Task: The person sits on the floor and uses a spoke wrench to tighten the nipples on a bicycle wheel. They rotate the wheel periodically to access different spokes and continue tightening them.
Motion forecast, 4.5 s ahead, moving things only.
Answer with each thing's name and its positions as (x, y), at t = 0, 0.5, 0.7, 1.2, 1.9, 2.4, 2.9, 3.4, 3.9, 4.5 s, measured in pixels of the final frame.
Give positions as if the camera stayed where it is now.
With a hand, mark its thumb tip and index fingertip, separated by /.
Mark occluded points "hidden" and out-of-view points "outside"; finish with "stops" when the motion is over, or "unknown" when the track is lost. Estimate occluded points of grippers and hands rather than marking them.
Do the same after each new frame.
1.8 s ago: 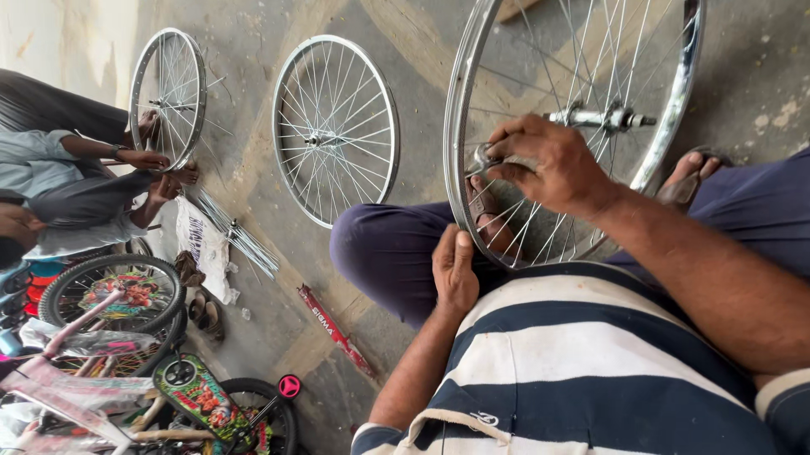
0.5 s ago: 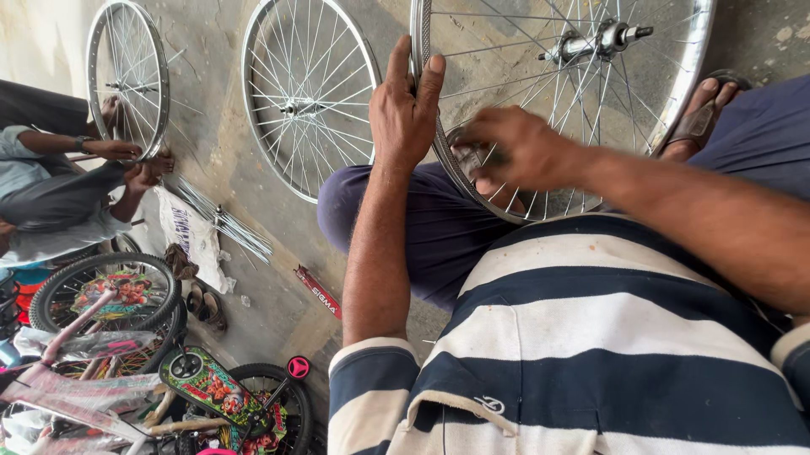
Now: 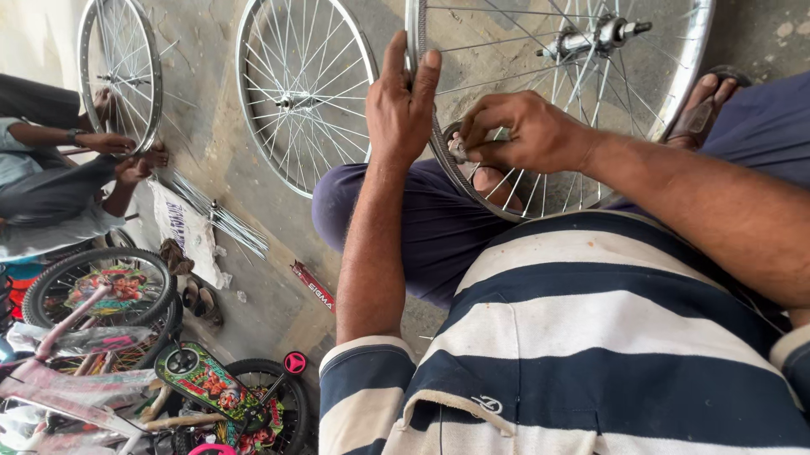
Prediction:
silver spoked bicycle wheel: (580, 42) (578, 41) (579, 40) (573, 42) (567, 38) (567, 38) (567, 40) (566, 29) (483, 85) (453, 94)
small round metal spoke wrench: (457, 145) (457, 147) (456, 143) (456, 150) (455, 155) (452, 156) (464, 156) (461, 136) (314, 234) (310, 251)
left hand: (433, 57)/(401, 32) (433, 55)/(401, 31) (433, 55)/(404, 33) (432, 57)/(403, 36) (426, 59)/(399, 41) (427, 63)/(400, 45) (437, 129)/(444, 137) (446, 116)/(448, 128) (277, 226)/(292, 196) (272, 252)/(289, 216)
right hand: (464, 166)/(464, 150) (460, 153)/(456, 137) (459, 168)/(461, 154) (457, 156)/(450, 140) (449, 160)/(451, 142) (460, 162)/(452, 149) (457, 147)/(457, 142) (489, 95)/(504, 75) outside outside

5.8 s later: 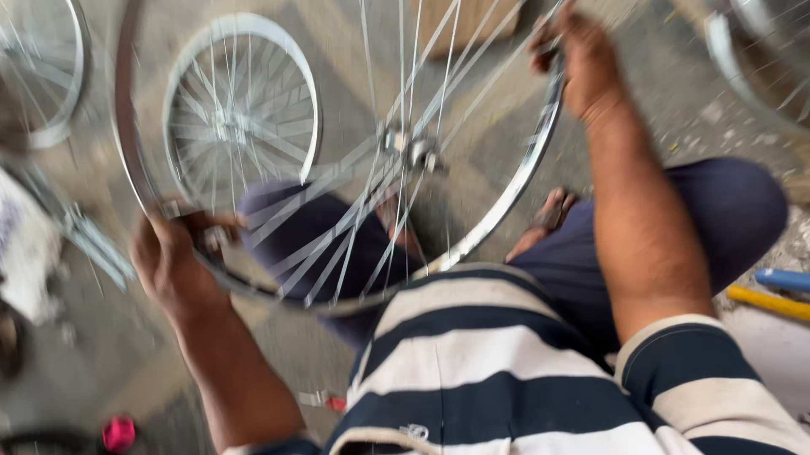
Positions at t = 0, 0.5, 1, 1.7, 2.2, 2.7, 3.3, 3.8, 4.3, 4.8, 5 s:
silver spoked bicycle wheel: (386, 133) (404, 141) (461, 124) (476, 128) (460, 133) (473, 136) stops
small round metal spoke wrench: (215, 235) (223, 215) (347, 161) hidden hidden (392, 190) (383, 190) (382, 195) (385, 191) (386, 198) (392, 200)
left hand: (154, 217)/(189, 212) (177, 197)/(191, 187) (324, 132)/(338, 132) (417, 137)/(390, 156) (427, 60)/(409, 48) (389, 82)/(383, 79) (376, 78)/(371, 78) (368, 139)/(359, 156) (353, 118)/(354, 150) (344, 117)/(346, 154) (342, 119)/(345, 155)

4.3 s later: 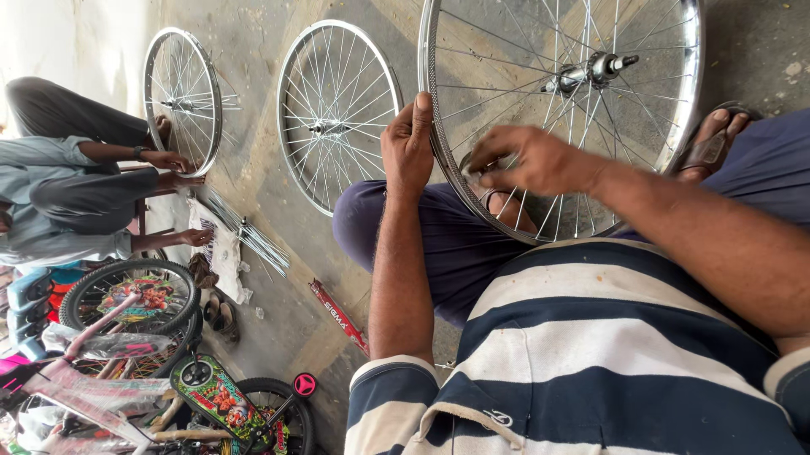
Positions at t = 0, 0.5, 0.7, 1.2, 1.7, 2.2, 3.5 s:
small round metal spoke wrench: (471, 166) (474, 172) (482, 172) (476, 173) (485, 168) (478, 173) (460, 153)
left hand: (423, 96)/(433, 126) (414, 97)/(426, 134) (412, 100)/(426, 134) (414, 99)/(424, 137) (414, 102)/(426, 137) (414, 101)/(426, 137) (429, 131)/(437, 129)
right hand: (472, 190)/(468, 172) (473, 192)/(472, 170) (470, 198)/(466, 173) (478, 189)/(480, 169) (475, 197)/(468, 174) (477, 188)/(483, 168) (464, 167)/(460, 161)

